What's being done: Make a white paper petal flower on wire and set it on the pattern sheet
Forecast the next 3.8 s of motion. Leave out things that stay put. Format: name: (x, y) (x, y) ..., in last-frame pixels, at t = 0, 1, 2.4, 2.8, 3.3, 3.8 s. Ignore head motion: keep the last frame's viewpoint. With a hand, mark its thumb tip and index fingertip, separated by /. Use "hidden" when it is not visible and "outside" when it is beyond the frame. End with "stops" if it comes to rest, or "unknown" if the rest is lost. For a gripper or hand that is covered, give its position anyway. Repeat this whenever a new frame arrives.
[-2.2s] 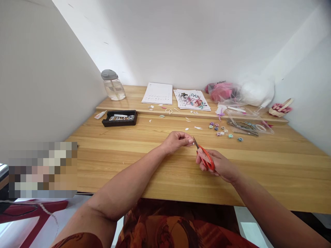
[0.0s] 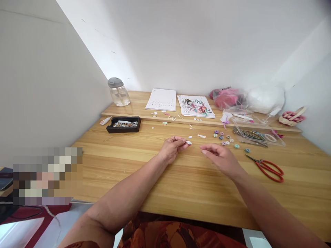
left hand: (187, 139)/(183, 141) (194, 145)/(190, 147) (192, 147)/(189, 149) (194, 147)/(190, 150) (194, 145)/(190, 149) (195, 144)/(190, 149)
right hand: (202, 150)/(201, 149) (192, 141)/(192, 144) (193, 141)/(193, 144) (191, 143)/(193, 147) stops

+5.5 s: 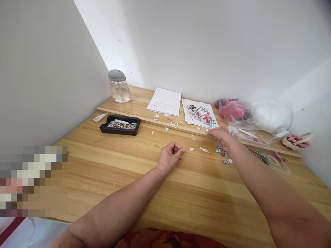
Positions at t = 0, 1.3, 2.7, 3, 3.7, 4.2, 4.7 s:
white paper petal: hidden (156, 119) (209, 131) stops
left hand: (187, 148)/(181, 151) (188, 156)/(186, 159) (186, 154)/(186, 156) (186, 155)/(186, 156) (186, 155)/(186, 156) (187, 154)/(186, 156) (183, 148)/(184, 154)

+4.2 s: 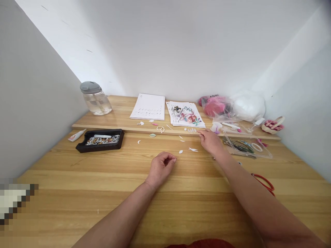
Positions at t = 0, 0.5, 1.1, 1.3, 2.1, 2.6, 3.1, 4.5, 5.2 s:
white paper petal: (139, 124) (139, 124) (139, 124) (139, 124) (139, 124) (139, 124) (138, 124) (180, 148) (180, 148)
left hand: (175, 159)/(175, 161) (170, 153)/(173, 159) (164, 150)/(164, 146) (160, 149)/(159, 142) (164, 165)/(160, 165) (133, 125)/(136, 125) (139, 126)/(138, 126) (183, 147)/(179, 152) (182, 149)/(179, 153)
right hand: (202, 135)/(196, 132) (194, 165)/(198, 172) (190, 165)/(194, 170) (190, 164)/(194, 170) (191, 164)/(193, 167) (191, 163)/(193, 166) (192, 162)/(194, 167) (180, 144)/(180, 148) (180, 146)/(181, 149)

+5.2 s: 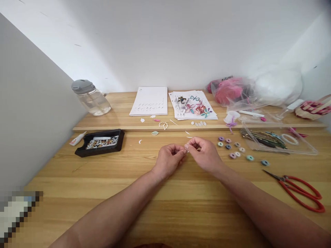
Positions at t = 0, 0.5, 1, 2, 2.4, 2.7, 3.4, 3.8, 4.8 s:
white paper petal: (187, 149) (187, 147) (187, 150) (188, 150) (195, 125) (189, 122) stops
left hand: (189, 150)/(185, 154) (189, 150)/(186, 154) (189, 152)/(186, 156) (187, 150)/(185, 155) (184, 148)/(184, 150) (184, 148)/(185, 151) (172, 137)/(176, 148) (171, 138)/(175, 138) (103, 123)/(109, 121)
right hand: (186, 145)/(188, 149) (185, 146)/(187, 149) (187, 145)/(191, 149) (187, 144)/(189, 148) (194, 126)/(195, 128) (188, 122)/(189, 124) (199, 153)/(196, 152) (187, 166)/(181, 156) (165, 176)/(168, 172)

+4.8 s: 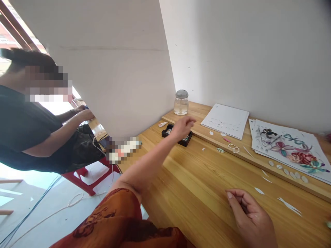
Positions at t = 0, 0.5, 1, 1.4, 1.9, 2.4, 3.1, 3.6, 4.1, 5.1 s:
black bead tray: (177, 135) (183, 141) (199, 176) stops
left hand: (193, 123)/(196, 124) (170, 140)/(177, 141) (183, 161)/(192, 166) (185, 166)/(189, 169) (191, 169)/(190, 170) (192, 166)/(193, 168) (195, 162)/(192, 164) (194, 162)/(190, 164) (195, 160)/(190, 162) (200, 163)/(198, 166)

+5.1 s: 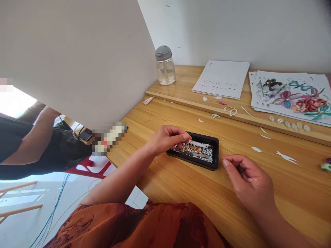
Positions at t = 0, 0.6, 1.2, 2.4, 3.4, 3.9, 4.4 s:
black bead tray: (194, 149) (194, 149) (193, 141) (168, 109) stops
thin wire: (222, 159) (226, 161) (226, 157) (228, 156) (228, 154) stops
left hand: (192, 136)/(190, 140) (232, 161)/(223, 163) (196, 151)/(198, 147) (231, 164)/(231, 156) (236, 158)/(227, 151) (234, 157)/(225, 150) (235, 160)/(227, 150)
right hand: (225, 162)/(224, 161) (229, 169)/(229, 161) (228, 161)/(227, 157) (231, 160)/(227, 156) (228, 160)/(226, 154) (232, 159)/(229, 155) (232, 159)/(228, 154)

